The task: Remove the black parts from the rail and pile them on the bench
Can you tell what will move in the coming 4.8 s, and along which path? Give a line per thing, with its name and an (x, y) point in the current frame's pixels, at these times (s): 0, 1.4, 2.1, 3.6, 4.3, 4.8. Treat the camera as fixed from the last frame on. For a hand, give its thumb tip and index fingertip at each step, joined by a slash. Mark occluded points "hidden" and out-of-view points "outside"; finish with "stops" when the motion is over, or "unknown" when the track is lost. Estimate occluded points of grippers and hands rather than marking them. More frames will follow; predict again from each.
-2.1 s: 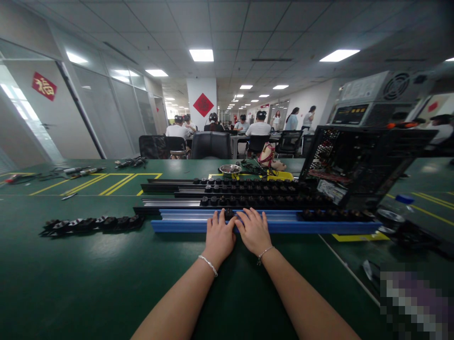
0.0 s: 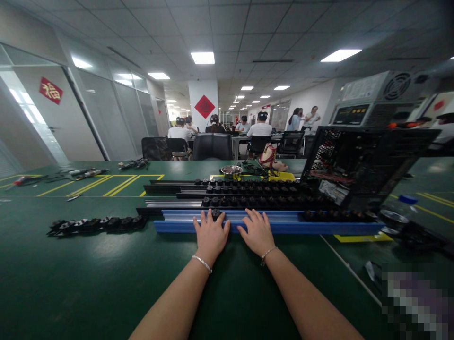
small black plastic part: (216, 214) (202, 213) (190, 212) (161, 213) (100, 214) (79, 227)
left hand: (229, 223)/(223, 212) (211, 218)/(211, 214) (197, 215)/(199, 213) (169, 211)/(171, 213) (110, 211)/(111, 211) unknown
right hand: (239, 226)/(242, 222) (239, 227)/(242, 223) (239, 226)/(242, 223) (239, 226)/(242, 223) (238, 226)/(241, 224) (269, 210)/(272, 204)

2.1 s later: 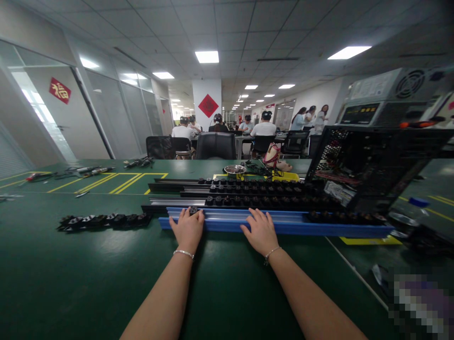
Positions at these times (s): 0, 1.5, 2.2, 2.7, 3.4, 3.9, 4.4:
small black plastic part: (194, 211) (166, 211) (107, 211) (87, 223) (50, 246) stops
left hand: (201, 214)/(202, 212) (173, 209)/(175, 211) (117, 208)/(118, 208) unknown
right hand: (242, 225)/(245, 222) (243, 225)/(246, 223) (242, 225)/(245, 223) (273, 211)/(276, 205) (309, 217)/(311, 211) (304, 215)/(308, 211) (300, 215)/(304, 211)

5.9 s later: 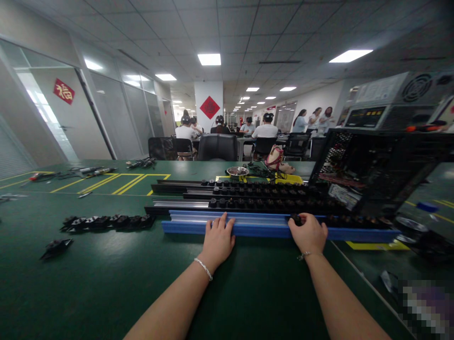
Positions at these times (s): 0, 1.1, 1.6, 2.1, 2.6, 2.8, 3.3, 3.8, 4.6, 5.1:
small black plastic part: (298, 220) (290, 220) (285, 220) (280, 220) (276, 219) (275, 219) (271, 219) (269, 219) (265, 219) (264, 219)
right hand: (293, 219)/(298, 218) (285, 219)/(292, 224) (280, 219)/(287, 223) (275, 219)/(282, 223) (271, 218)/(278, 223) (270, 218)/(277, 223) (267, 218)/(274, 224) (266, 219)/(273, 223) (263, 218)/(269, 223) (262, 219)/(267, 222)

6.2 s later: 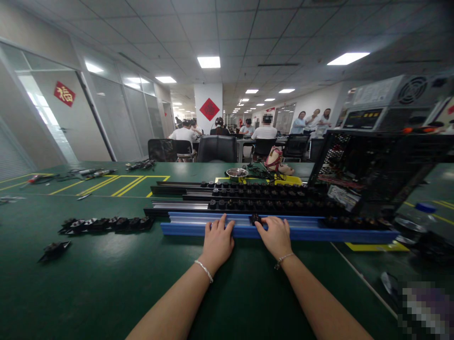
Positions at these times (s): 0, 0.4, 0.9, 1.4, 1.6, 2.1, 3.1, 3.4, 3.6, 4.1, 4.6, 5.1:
small black plastic part: (255, 219) (254, 220) (251, 220) (250, 220) (247, 220) (245, 220) (239, 219) (238, 219) (236, 219) (233, 219) (230, 218) (228, 218)
left hand: (231, 236)/(234, 222) (231, 236)/(235, 223) (231, 236)/(235, 223) (231, 236)/(235, 223) (231, 237)/(235, 223) (231, 236)/(234, 223) (237, 243)/(244, 220) unknown
right hand: (257, 222)/(259, 223) (258, 222)/(258, 222) (258, 223)/(255, 223) (258, 224)/(253, 222) (256, 224)/(251, 222) (253, 226)/(248, 221) (246, 233)/(243, 221) (246, 234)/(243, 222) (245, 234)/(242, 221) (243, 235)/(240, 222) (244, 235)/(238, 223) (247, 233)/(244, 225)

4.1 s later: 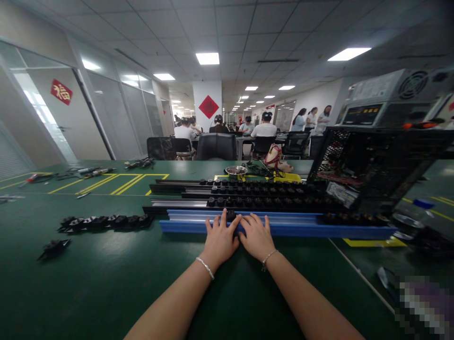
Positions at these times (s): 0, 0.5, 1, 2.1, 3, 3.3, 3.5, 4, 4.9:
small black plastic part: (231, 216) (228, 215) (225, 215) (222, 215) (219, 215) (218, 215) (216, 215) (214, 214) (210, 215)
left hand: (236, 238)/(240, 216) (235, 234)/(236, 214) (233, 233)/(233, 215) (236, 229)/(229, 214) (234, 226)/(226, 212) (232, 225)/(225, 212) (231, 224)/(224, 212) (228, 223)/(221, 212) (225, 222)/(217, 212)

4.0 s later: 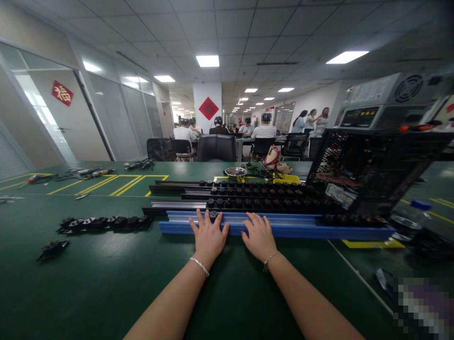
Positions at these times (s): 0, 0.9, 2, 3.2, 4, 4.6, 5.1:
small black plastic part: (214, 215) (210, 216) (205, 216) (201, 214) (194, 214) (189, 214) (184, 214)
left hand: (227, 224)/(220, 213) (224, 223)/(217, 213) (215, 221)/(214, 214) (209, 219)/(210, 215) (201, 217)/(203, 216) (196, 216)/(198, 216) (191, 216)/(193, 215)

